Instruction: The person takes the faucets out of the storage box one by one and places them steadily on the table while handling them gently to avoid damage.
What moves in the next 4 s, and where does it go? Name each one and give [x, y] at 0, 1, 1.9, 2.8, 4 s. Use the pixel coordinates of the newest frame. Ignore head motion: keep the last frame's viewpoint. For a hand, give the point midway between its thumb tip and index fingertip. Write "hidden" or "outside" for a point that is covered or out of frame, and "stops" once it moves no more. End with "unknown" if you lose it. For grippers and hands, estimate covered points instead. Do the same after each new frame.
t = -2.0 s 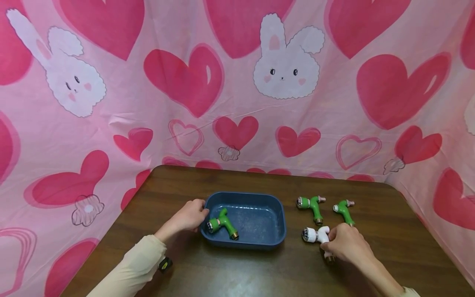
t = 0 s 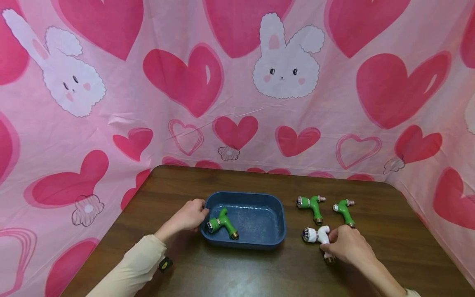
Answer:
right hand: [325, 250] [326, 243] [324, 234] [319, 224] [309, 217]

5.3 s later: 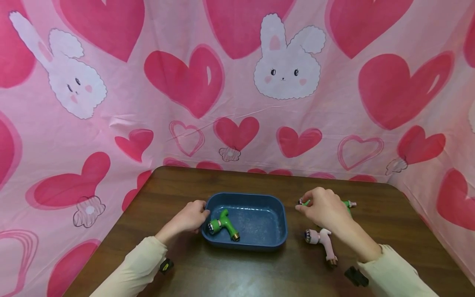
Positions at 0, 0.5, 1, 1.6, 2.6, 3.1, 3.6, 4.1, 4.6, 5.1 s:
right hand: [299, 209] [292, 206] [286, 202] [278, 198] [262, 196] [255, 198] [248, 200] [242, 203] [239, 206] [237, 209]

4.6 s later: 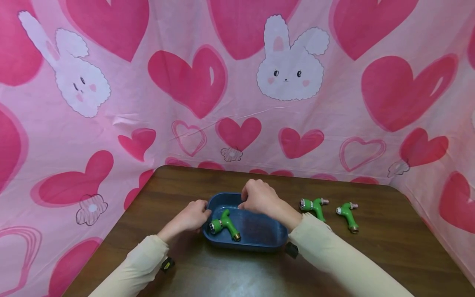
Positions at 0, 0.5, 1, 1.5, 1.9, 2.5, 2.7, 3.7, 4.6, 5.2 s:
right hand: [240, 207] [238, 209] [236, 213] [234, 215] [233, 219] [229, 222] [229, 223] [228, 226] [233, 226] [235, 226]

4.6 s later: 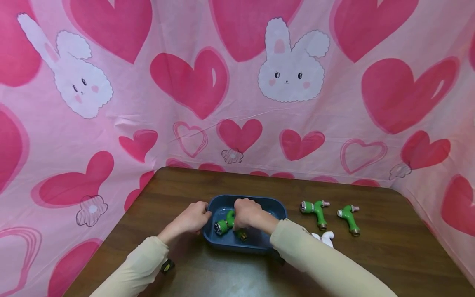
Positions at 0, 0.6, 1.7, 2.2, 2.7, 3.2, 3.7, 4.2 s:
green faucet: [231, 224] [232, 223] [233, 223] [235, 221] [236, 220] [238, 218] [239, 217] [243, 216]
right hand: [233, 228] [235, 228] [236, 227] [238, 225] [240, 226] [242, 224] [243, 224] [246, 223]

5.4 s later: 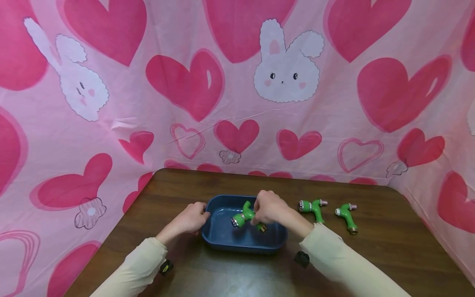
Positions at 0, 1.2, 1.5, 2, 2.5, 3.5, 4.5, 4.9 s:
green faucet: [249, 215] [256, 214] [259, 215] [263, 215] [266, 213] [273, 213] [279, 213] [281, 213]
right hand: [252, 223] [261, 224] [263, 224] [269, 225] [271, 224] [278, 224] [284, 223] [286, 222]

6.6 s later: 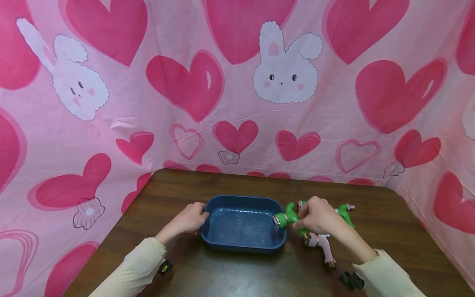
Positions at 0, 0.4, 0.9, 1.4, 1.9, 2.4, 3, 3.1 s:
green faucet: [291, 217] [294, 218] [297, 219] [302, 220] [305, 221] [309, 223] [313, 226] [314, 226]
right hand: [298, 230] [300, 230] [303, 231] [307, 230] [311, 230] [315, 234] [319, 235] [319, 235]

